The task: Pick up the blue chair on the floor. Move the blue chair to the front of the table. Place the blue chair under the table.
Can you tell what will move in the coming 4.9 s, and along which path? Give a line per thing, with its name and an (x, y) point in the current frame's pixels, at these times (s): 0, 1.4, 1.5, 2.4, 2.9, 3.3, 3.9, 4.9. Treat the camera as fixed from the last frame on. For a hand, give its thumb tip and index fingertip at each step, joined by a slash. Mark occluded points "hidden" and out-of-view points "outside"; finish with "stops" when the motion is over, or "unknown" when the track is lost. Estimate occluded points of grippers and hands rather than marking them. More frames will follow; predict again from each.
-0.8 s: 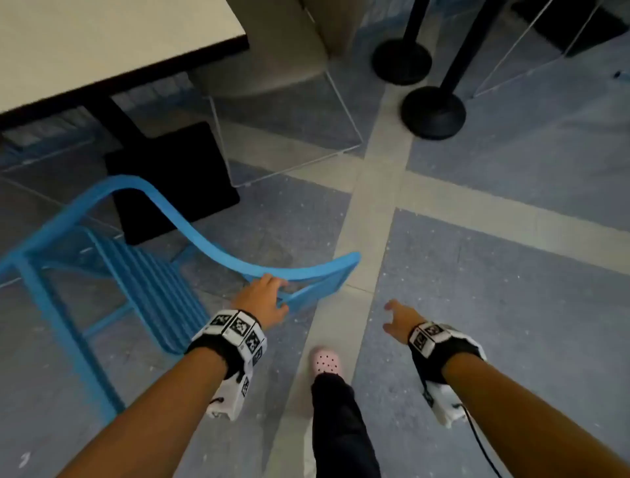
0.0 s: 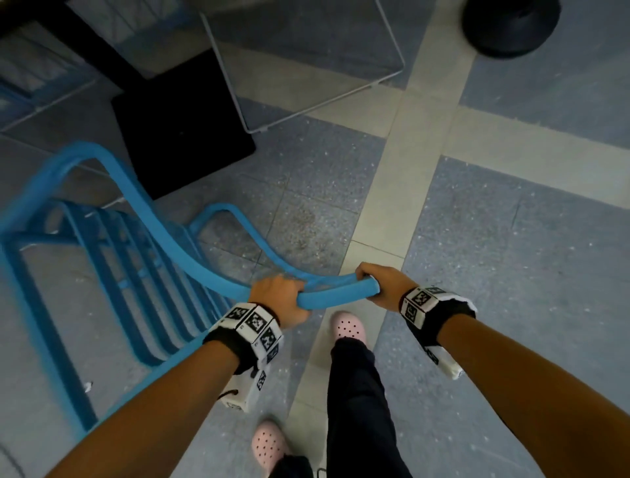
blue slatted chair: (153, 281) outside outside outside outside outside outside outside
right hand: (364, 293)/(359, 285) outside outside outside outside outside outside (178, 416)/(170, 396)

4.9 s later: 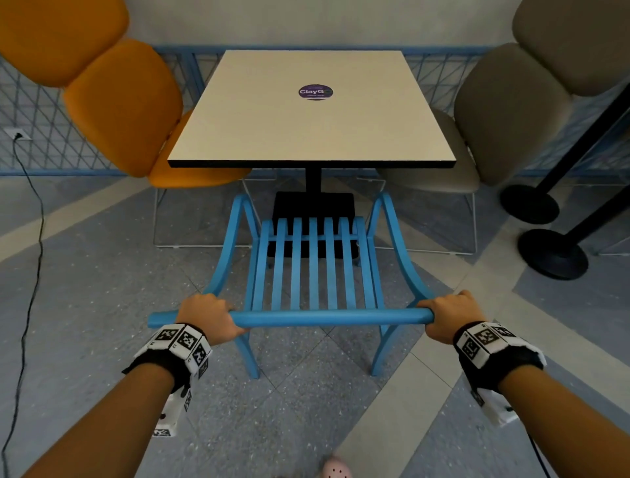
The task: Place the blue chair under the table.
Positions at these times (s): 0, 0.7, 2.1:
blue slatted chair: (314, 269) (302, 264) (301, 257)
left hand: (251, 322)/(226, 316) (233, 316)/(213, 309) (241, 304)/(216, 302)
right hand: (428, 317)/(412, 315) (409, 317)/(398, 316) (410, 307)/(398, 307)

